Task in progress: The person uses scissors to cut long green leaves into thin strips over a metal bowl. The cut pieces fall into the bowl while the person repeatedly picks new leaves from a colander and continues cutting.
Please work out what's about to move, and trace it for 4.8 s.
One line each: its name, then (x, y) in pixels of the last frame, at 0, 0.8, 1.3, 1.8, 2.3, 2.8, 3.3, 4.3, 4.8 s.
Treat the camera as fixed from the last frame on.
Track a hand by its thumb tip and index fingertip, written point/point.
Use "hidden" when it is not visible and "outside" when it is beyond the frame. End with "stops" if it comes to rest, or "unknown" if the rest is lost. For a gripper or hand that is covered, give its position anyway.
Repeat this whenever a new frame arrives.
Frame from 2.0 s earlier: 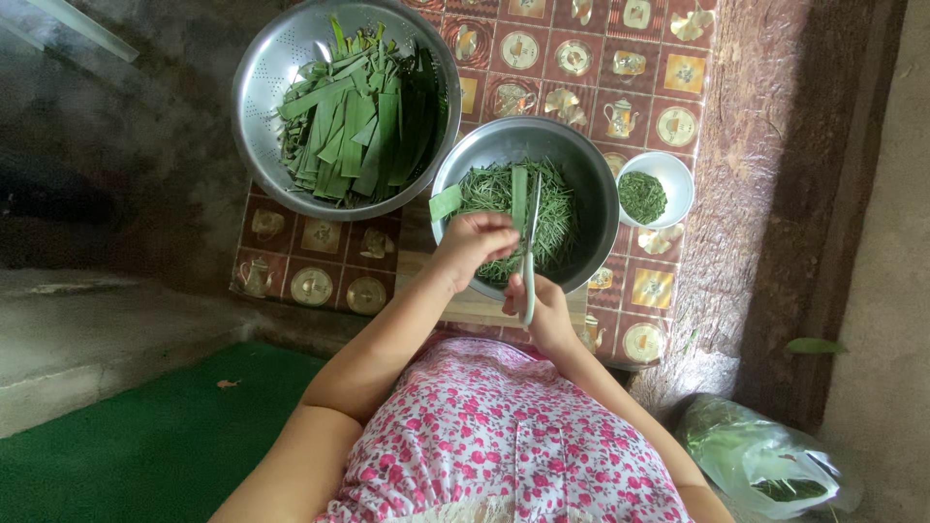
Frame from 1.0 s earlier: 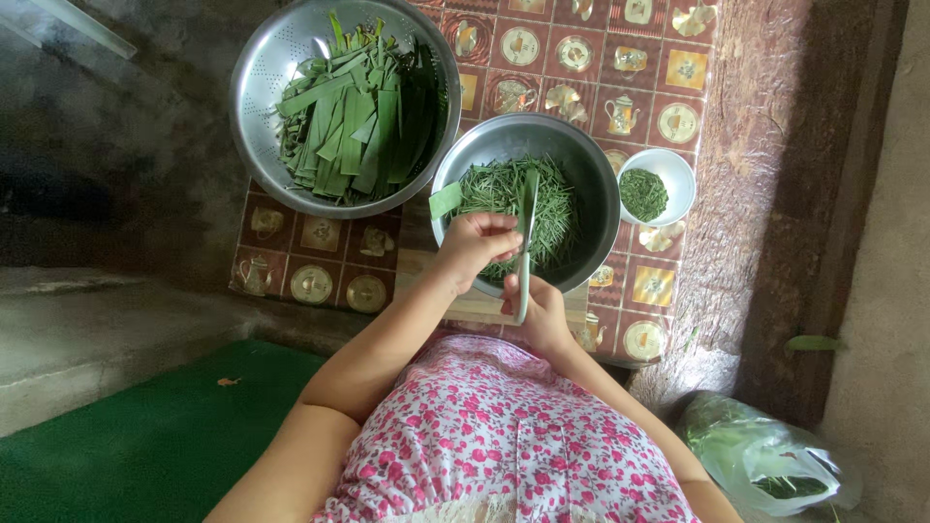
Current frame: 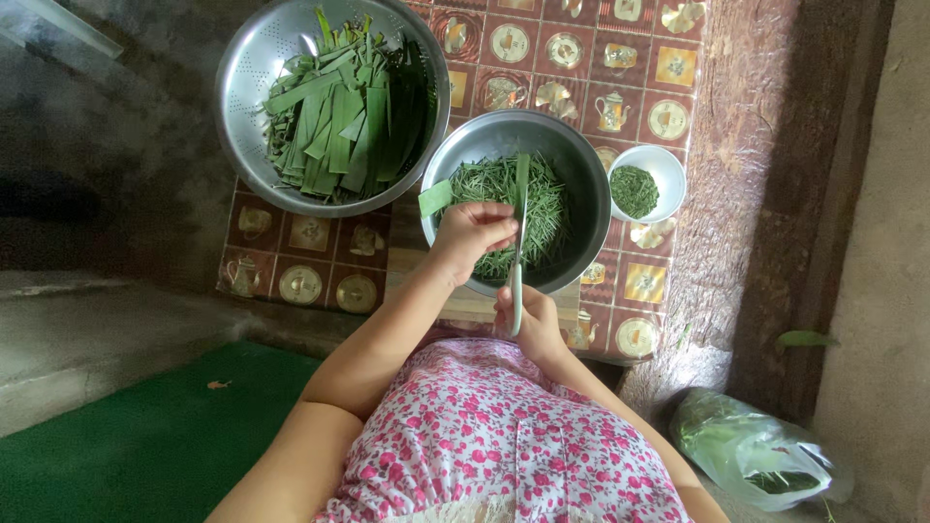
scissors with pale green handles: (517, 263) (519, 267) (521, 258) (529, 247) (511, 265) (519, 254) (536, 238) (532, 269) (520, 265)
narrow green leaf piece: (522, 186) (511, 179) (524, 190) (527, 212) (510, 178) (525, 194) (525, 225) hidden hidden
wide green leaf piece: (434, 198) (434, 198) (434, 198) (434, 198) (434, 198) (434, 198) (434, 198) (454, 196) (485, 179)
left hand: (513, 223)/(515, 211) (508, 214)/(510, 206) (516, 228)/(515, 218) (515, 245)/(517, 233) (505, 213)/(506, 203) (515, 228)/(518, 219) (514, 252)/(518, 245) (459, 226)/(455, 219) (505, 205)/(503, 206)
right hand: (505, 289)/(499, 308) (506, 294)/(499, 305) (507, 285)/(501, 304) (516, 272)/(509, 293) (498, 290)/(495, 311) (505, 280)/(500, 301) (521, 263)/(513, 288) (521, 296)/(510, 311) (512, 288)/(504, 310)

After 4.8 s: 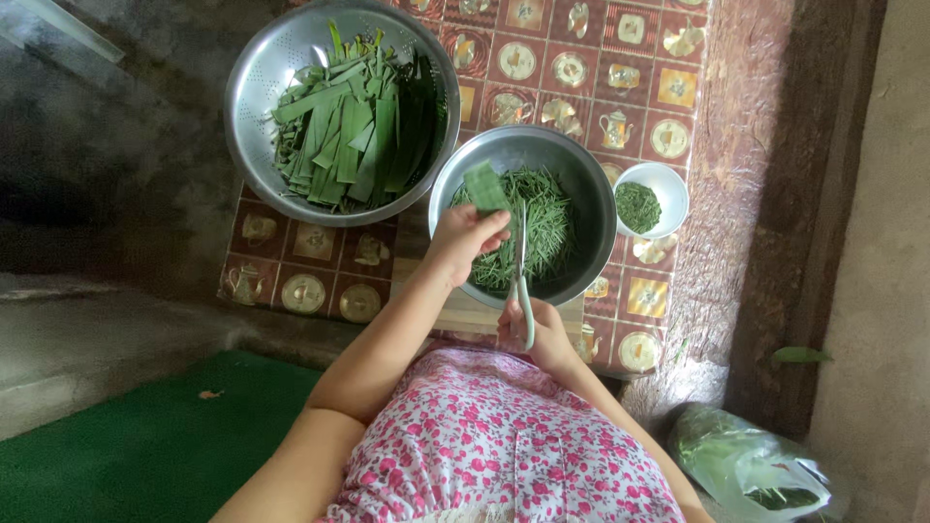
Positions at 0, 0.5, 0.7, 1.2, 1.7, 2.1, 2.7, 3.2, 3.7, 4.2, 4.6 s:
scissors with pale green handles: (520, 276) (520, 276) (520, 273) (527, 264) (527, 269) (518, 273) (533, 253) (516, 272) (526, 260) (519, 272) (512, 276)
wide green leaf piece: (487, 192) (497, 179) (501, 180) (517, 199) (502, 189) (502, 185) (519, 217) (499, 182) (516, 209) (496, 191) (500, 187)
left hand: (506, 217)/(504, 218) (510, 213)/(509, 211) (511, 213)/(510, 210) (523, 234)/(525, 217) (514, 222)/(513, 215) (514, 217)/(512, 207) (523, 249)/(526, 233) (512, 213)/(510, 206) (522, 242)/(524, 228) (510, 222)/(510, 217) (508, 219)/(508, 212)
right hand: (512, 299)/(504, 321) (510, 301)/(507, 324) (510, 299)/(508, 323) (514, 290)/(509, 314) (517, 292)/(507, 311) (506, 298)/(502, 321) (521, 274)/(515, 301) (505, 297)/(501, 321) (514, 283)/(506, 306) (508, 294)/(504, 316) (501, 301)/(498, 323)

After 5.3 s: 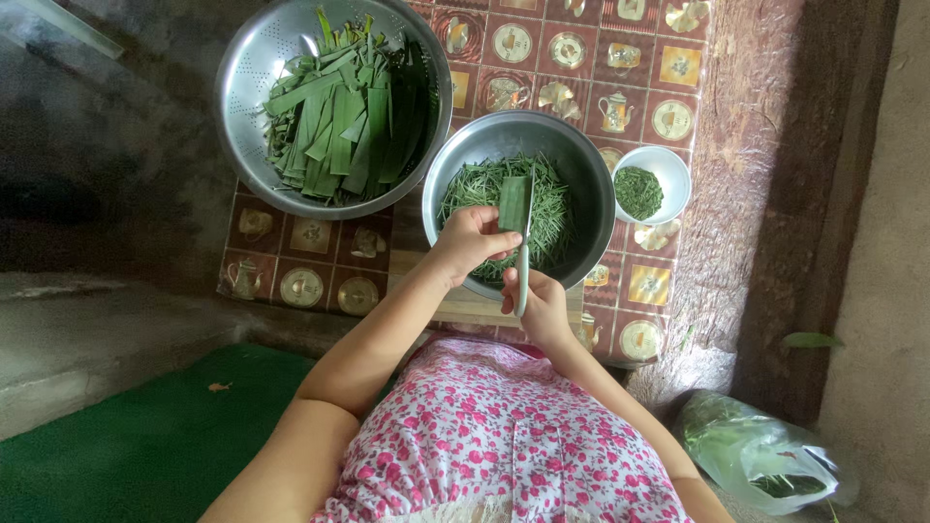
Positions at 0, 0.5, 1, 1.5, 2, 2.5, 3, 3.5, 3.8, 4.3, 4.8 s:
scissors with pale green handles: (525, 244) (515, 266) (515, 265) (528, 244) (516, 265) (521, 259) (526, 247) (513, 265) (517, 261) (525, 246) (514, 262)
wide green leaf piece: (513, 205) (500, 175) (505, 176) (517, 205) (501, 172) (517, 188) (515, 204) (502, 173) (508, 183) (513, 199) (498, 170)
left hand: (516, 239)/(519, 229) (506, 207)/(509, 199) (511, 208)/(512, 200) (520, 239)/(523, 228) (507, 206)/(509, 198) (517, 222)/(520, 210) (520, 240)/(520, 233) (507, 206)/(508, 198) (512, 217)/(514, 206) (517, 234)/(519, 225) (505, 201)/(506, 195)
right hand: (510, 270)/(506, 294) (504, 291)/(500, 313) (502, 291)/(498, 313) (514, 270)/(508, 293) (506, 291)/(500, 310) (508, 283)/(503, 305) (512, 274)/(507, 297) (502, 291)/(496, 311) (505, 287)/(499, 308) (511, 273)/(508, 298) (502, 288)/(499, 309)

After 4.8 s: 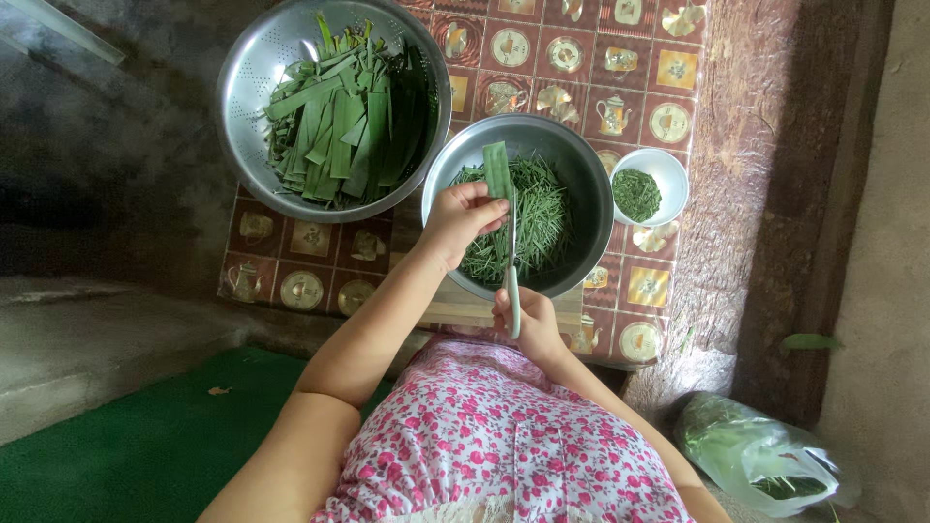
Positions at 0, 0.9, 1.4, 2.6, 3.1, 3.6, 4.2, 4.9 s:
wide green leaf piece: (497, 173) (515, 210) (499, 178) (500, 179) (519, 199) (503, 187) (509, 185) (504, 177)
left hand: (504, 204)/(505, 198) (514, 242)/(519, 226) (502, 212)/(504, 205) (502, 211)/(504, 203) (516, 228)/(516, 217) (506, 218)/(507, 210) (508, 219)/(509, 207) (504, 212)/(505, 206)
right hand: (501, 290)/(498, 312) (510, 273)/(506, 298) (498, 293)/(493, 314) (499, 293)/(494, 310) (506, 281)/(500, 302) (508, 284)/(501, 304) (500, 286)/(496, 306) (508, 285)/(499, 300)

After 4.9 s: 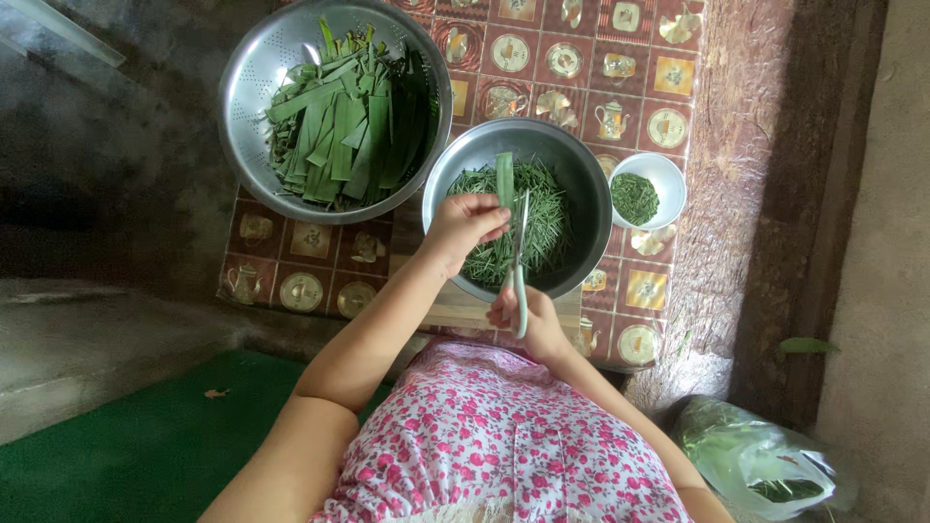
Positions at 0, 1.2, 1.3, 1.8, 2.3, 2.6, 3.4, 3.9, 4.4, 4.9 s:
wide green leaf piece: (504, 180) (515, 204) (507, 194) (514, 196) (521, 221) (511, 194) (522, 196) (523, 209) (516, 186) (521, 197)
left hand: (504, 214)/(505, 209) (513, 236)/(515, 228) (507, 227)/(507, 222) (508, 227)/(510, 214) (514, 249)/(515, 237) (506, 226)/(506, 216) (516, 229)/(516, 218) (512, 241)/(515, 232) (508, 216)/(510, 206) (513, 228)/(513, 218)

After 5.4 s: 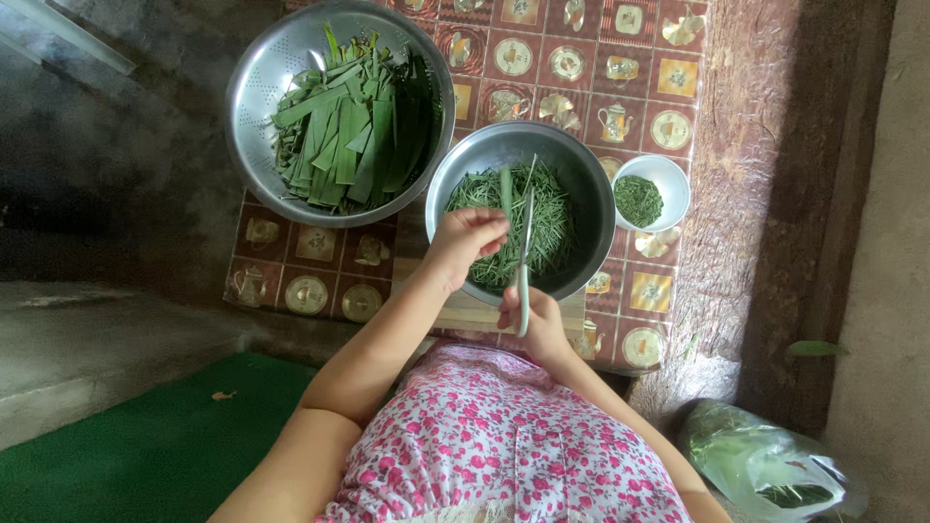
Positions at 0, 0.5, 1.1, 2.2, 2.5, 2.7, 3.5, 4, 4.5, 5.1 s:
wide green leaf piece: (506, 193) (520, 186) (519, 190) (521, 179) (531, 197) (530, 206) (500, 174) (502, 174) (504, 174) (510, 185)
left hand: (504, 225)/(505, 219) (509, 218)/(512, 211) (517, 222)/(517, 212) (513, 211)/(512, 199) (523, 230)/(524, 218) (524, 237)/(525, 225) (505, 202)/(499, 186) (498, 189)/(487, 167) (501, 190)/(487, 167) (507, 201)/(493, 174)

